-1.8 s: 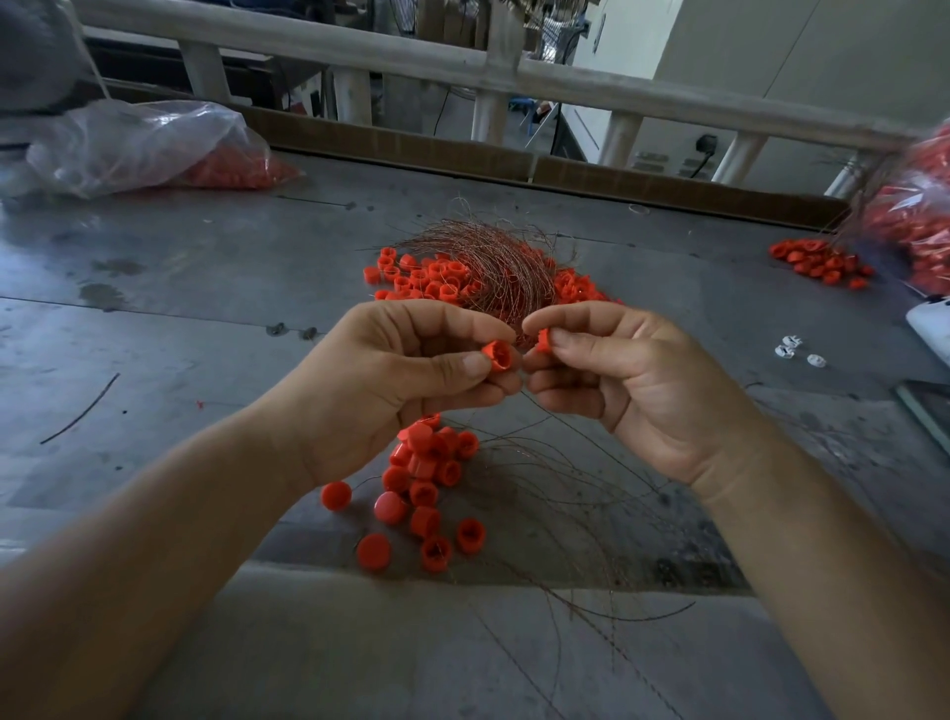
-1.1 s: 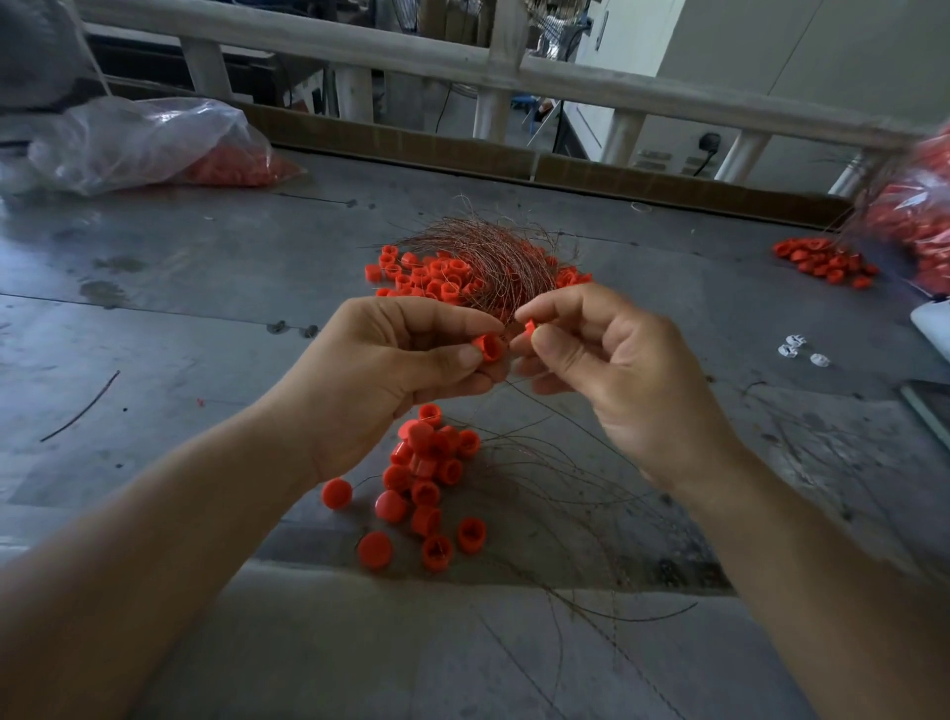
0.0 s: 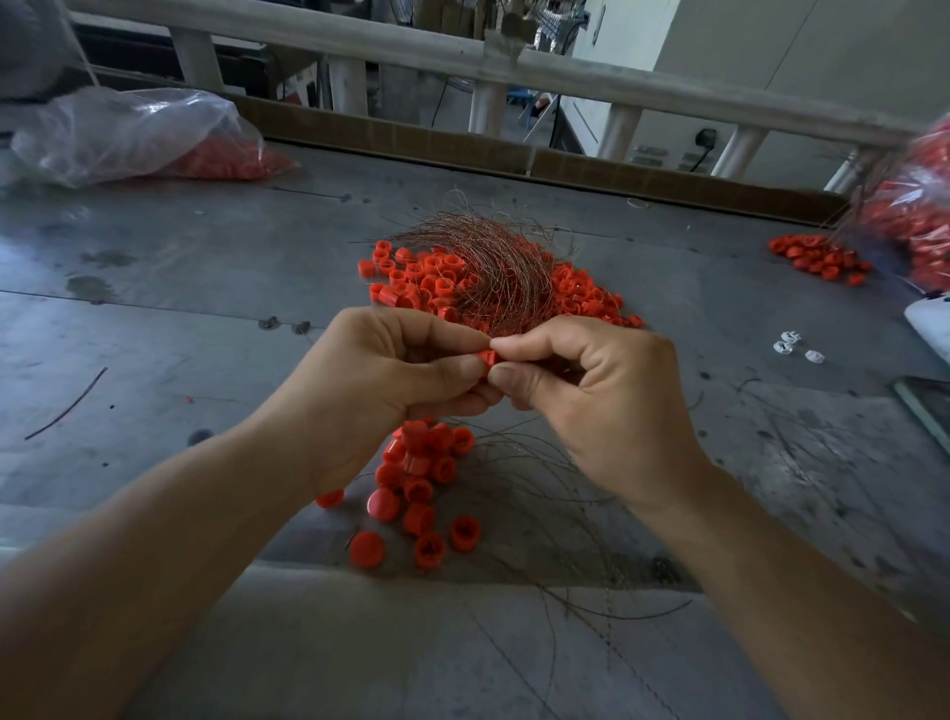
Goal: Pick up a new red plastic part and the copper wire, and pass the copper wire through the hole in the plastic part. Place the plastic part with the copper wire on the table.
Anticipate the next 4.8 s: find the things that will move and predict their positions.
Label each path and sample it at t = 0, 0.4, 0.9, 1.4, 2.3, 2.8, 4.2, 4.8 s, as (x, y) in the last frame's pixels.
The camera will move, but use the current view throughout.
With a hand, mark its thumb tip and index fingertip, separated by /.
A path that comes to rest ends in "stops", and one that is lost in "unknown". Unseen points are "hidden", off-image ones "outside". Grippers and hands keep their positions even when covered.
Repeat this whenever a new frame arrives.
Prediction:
red plastic cap: (485, 359) (486, 359) (492, 377) (494, 384) (461, 347) (446, 393) stops
thin copper wire: hidden hidden hidden hidden (514, 413) (520, 378) hidden hidden
left hand: (477, 382)/(499, 355) (477, 380)/(511, 366) (482, 396)/(505, 352) (525, 407)/(527, 309) (487, 342)/(498, 278) (453, 351)/(455, 325) (372, 317)/(393, 247) (382, 314)/(392, 306)
right hand: (485, 366)/(485, 335) (483, 368)/(483, 339) (480, 385)/(454, 347) (477, 387)/(475, 387) (476, 371)/(465, 365) (533, 337)/(531, 340) (528, 377)/(540, 390) (531, 363)/(543, 379)

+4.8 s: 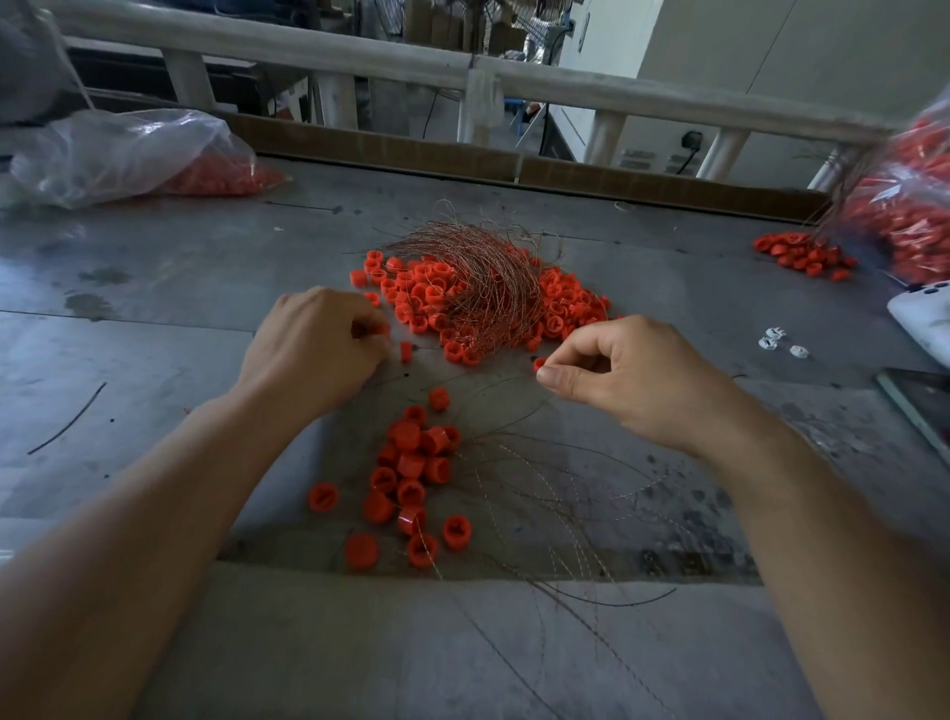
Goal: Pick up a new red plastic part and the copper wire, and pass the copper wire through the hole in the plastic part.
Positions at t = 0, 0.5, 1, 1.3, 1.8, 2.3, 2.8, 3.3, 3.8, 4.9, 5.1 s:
red plastic cap: (382, 330) (453, 369) (458, 379) (463, 376) (463, 385) (457, 377) (456, 378) (455, 377) (459, 352) stops
thin copper wire: hidden hidden hidden hidden hidden hidden hidden (551, 284) (546, 277) (484, 348) (481, 360)
left hand: (378, 325)/(387, 317) (446, 385)/(486, 357) (454, 395)/(489, 368) (469, 394)/(499, 365) (469, 400)/(493, 371) (458, 388)/(478, 361) (457, 390)/(476, 360) (454, 392)/(476, 358) (473, 381)/(484, 338) (482, 392)/(484, 351) (484, 395)/(490, 345)
right hand: (524, 369)/(536, 384) (519, 343)/(513, 331) (508, 312)/(513, 307) (540, 279)/(556, 272) (533, 342)/(548, 331) (507, 330)/(496, 325) (500, 324)/(493, 312) (569, 241)/(576, 202) (566, 239)/(582, 165) (475, 359)/(486, 333) (468, 372)/(504, 335)

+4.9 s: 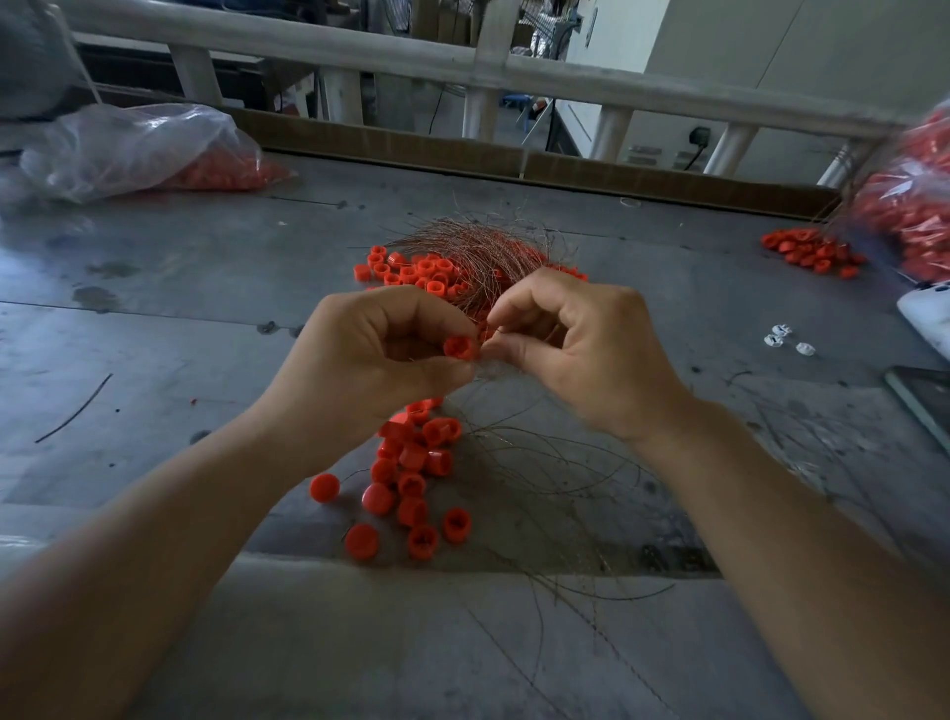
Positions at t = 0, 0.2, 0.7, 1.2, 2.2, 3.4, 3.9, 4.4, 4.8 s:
red plastic cap: (460, 347) (458, 344) (461, 360) (446, 330) (465, 319) (465, 318) (468, 330) (471, 372) (480, 392)
thin copper wire: (484, 338) (480, 350) (480, 356) (491, 310) (483, 322) (493, 324) (495, 337) (540, 396) (529, 413)
left hand: (480, 381)/(484, 341) (483, 383)/(490, 334) (478, 395)/(498, 352) (460, 368)/(470, 313) (452, 356)/(484, 304) (449, 343)/(483, 310) (454, 351)/(486, 328) (449, 392)/(489, 372) (460, 412)/(496, 395)
right hand: (475, 349)/(487, 323) (468, 362)/(503, 324) (472, 363)/(477, 346) (498, 301)/(501, 300) (479, 326)/(475, 326) (489, 326)/(502, 298) (474, 347)/(502, 325) (542, 331)/(551, 340) (504, 352)/(479, 349)

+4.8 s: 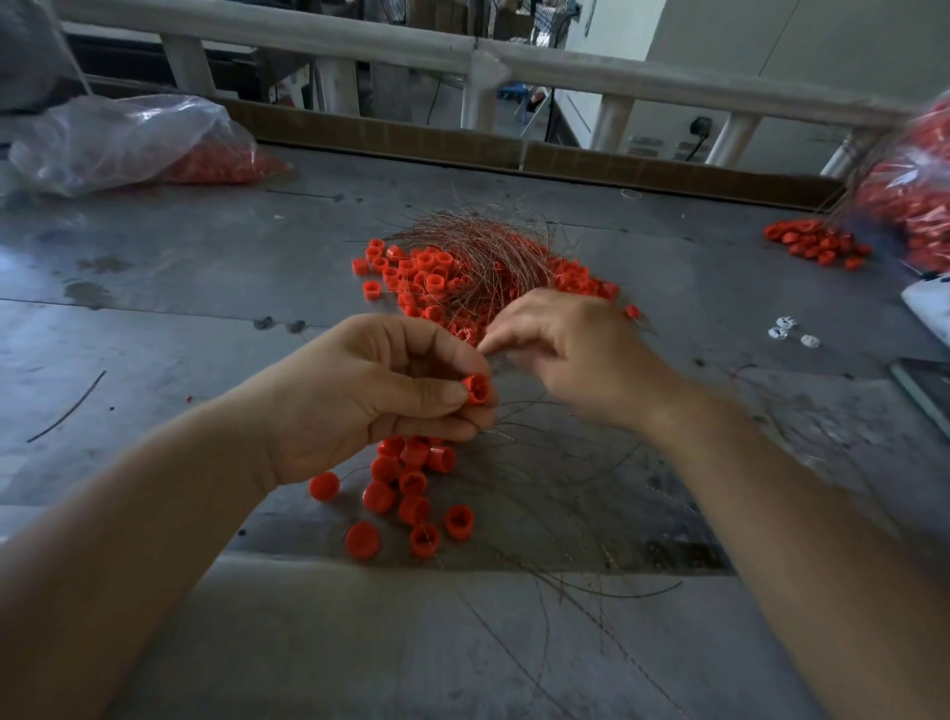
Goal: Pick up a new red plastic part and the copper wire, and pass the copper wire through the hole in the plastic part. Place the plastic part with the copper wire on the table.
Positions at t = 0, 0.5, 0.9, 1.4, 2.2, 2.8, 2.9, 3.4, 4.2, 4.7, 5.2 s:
red plastic cap: (477, 387) (477, 388) (476, 389) (472, 377) (459, 352) (450, 333) (446, 329) (451, 341) (460, 339) (466, 353) (473, 365)
thin copper wire: (527, 408) (523, 410) (523, 418) (539, 396) (530, 379) hidden hidden hidden hidden hidden hidden
small red plastic insert: hidden hidden hidden (538, 293) (508, 310) (469, 325) (461, 329) (458, 339) (465, 338) hidden hidden
left hand: (456, 408)/(493, 391) (463, 407)/(495, 390) (468, 408)/(493, 389) (454, 398)/(492, 377) (444, 376)/(477, 356) (440, 354)/(473, 326) (439, 350)/(466, 323) (446, 359)/(468, 326) (454, 355)/(486, 327) (453, 366)/(495, 327) (492, 389)/(497, 269)
right hand: (502, 346)/(477, 343) (495, 342)/(478, 326) (466, 353)/(465, 350) (529, 291)/(522, 281) (502, 312)/(489, 301) (451, 348)/(453, 308) (451, 351)/(446, 311) (447, 356)/(440, 300) (451, 347)/(456, 313) (439, 369)/(421, 312) (450, 373)/(449, 365)

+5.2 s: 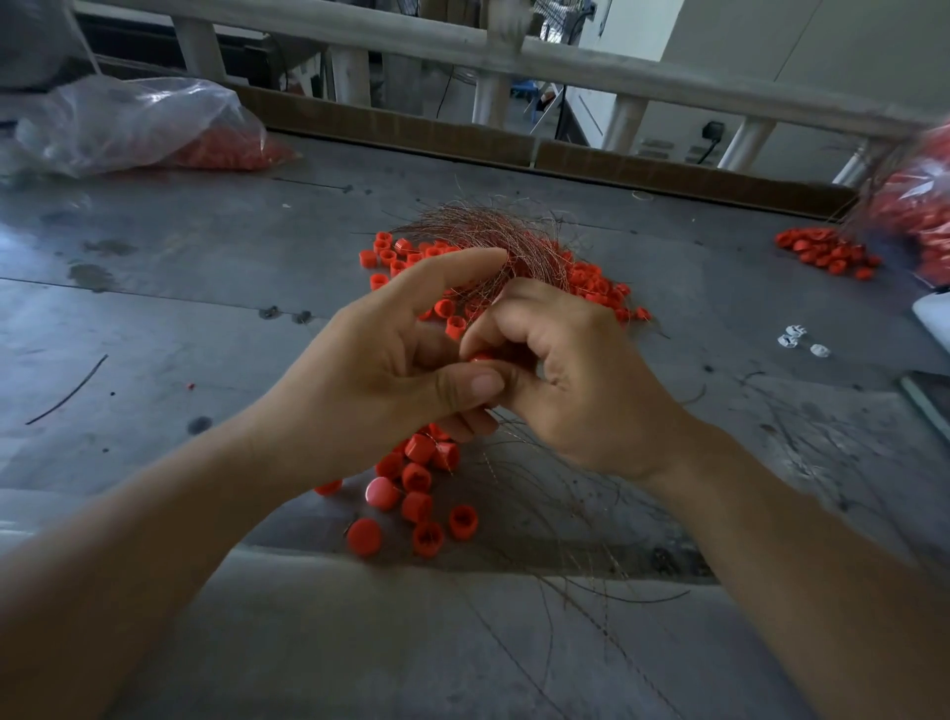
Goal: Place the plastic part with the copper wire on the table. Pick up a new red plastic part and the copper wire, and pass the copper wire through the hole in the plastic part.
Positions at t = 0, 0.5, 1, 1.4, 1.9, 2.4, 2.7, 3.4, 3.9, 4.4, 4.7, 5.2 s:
red plastic cap: (482, 361) (475, 344) (435, 306) (418, 375) (418, 375) (418, 375) (418, 375) hidden hidden hidden hidden hidden
thin copper wire: hidden hidden (489, 365) (482, 422) hidden hidden hidden hidden hidden hidden hidden hidden
red plastic cap: hidden hidden hidden (414, 328) (414, 328) (407, 312) (406, 317) (486, 335) (465, 298) (477, 312) (485, 320) (559, 344)
thin copper wire: hidden hidden hidden hidden hidden hidden hidden (493, 318) (583, 266) (610, 238) (620, 251) (612, 257)
left hand: (504, 386)/(511, 264) (488, 332)/(495, 267) (432, 318)/(468, 302) (396, 262)/(396, 269) (417, 329)/(418, 292) (403, 310)/(408, 296) (405, 316)/(415, 305) (488, 352)/(503, 328) (457, 330)/(469, 291) (463, 342)/(481, 306) (480, 350)/(497, 312) (547, 350)/(581, 336)
right hand: (458, 368)/(457, 361) (446, 384)/(442, 308) (474, 326)/(485, 346) (459, 387)/(474, 401) (443, 410)/(444, 403) (466, 375)/(478, 376) (465, 371)/(480, 375) (488, 325)/(478, 311) (591, 212)/(596, 173) (659, 159)/(689, 100) (672, 157)/(684, 123) (621, 188)/(617, 169)

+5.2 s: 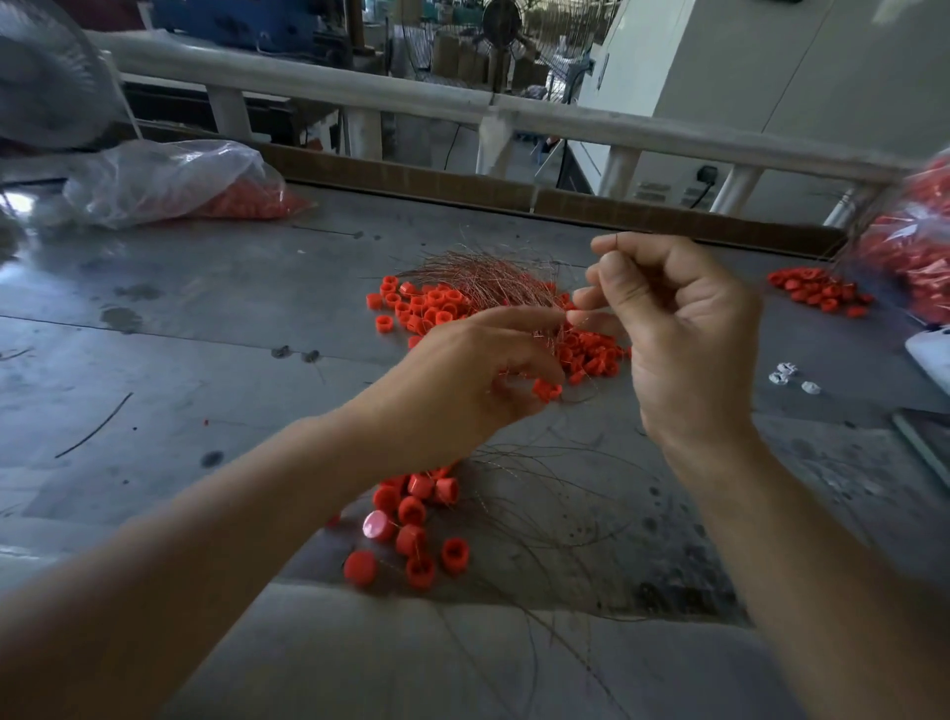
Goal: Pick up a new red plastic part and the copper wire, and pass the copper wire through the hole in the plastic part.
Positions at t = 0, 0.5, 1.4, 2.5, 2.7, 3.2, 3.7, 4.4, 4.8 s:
red plastic cap: (546, 389) (500, 358) (452, 344) (464, 341) (464, 339) (464, 339) (468, 340) (461, 338) (468, 349)
thin copper wire: (594, 310) (612, 273) (487, 336) (492, 342) (492, 345) (493, 344) (495, 345) (501, 341) (499, 358)
left hand: (538, 393)/(569, 380) (493, 371)/(518, 350) (453, 381)/(482, 338) (451, 376)/(489, 338) (450, 371)/(490, 331) (445, 363)/(482, 323) (446, 364)/(484, 323) (448, 363)/(487, 326) (457, 369)/(493, 340)
right hand: (598, 251)/(593, 236) (644, 245)/(645, 228) (491, 339)/(491, 332) (488, 342)/(492, 350) (485, 347)/(493, 354) (493, 345)/(499, 353) (491, 348)/(499, 355) (499, 348)/(513, 328) (472, 368)/(501, 347)

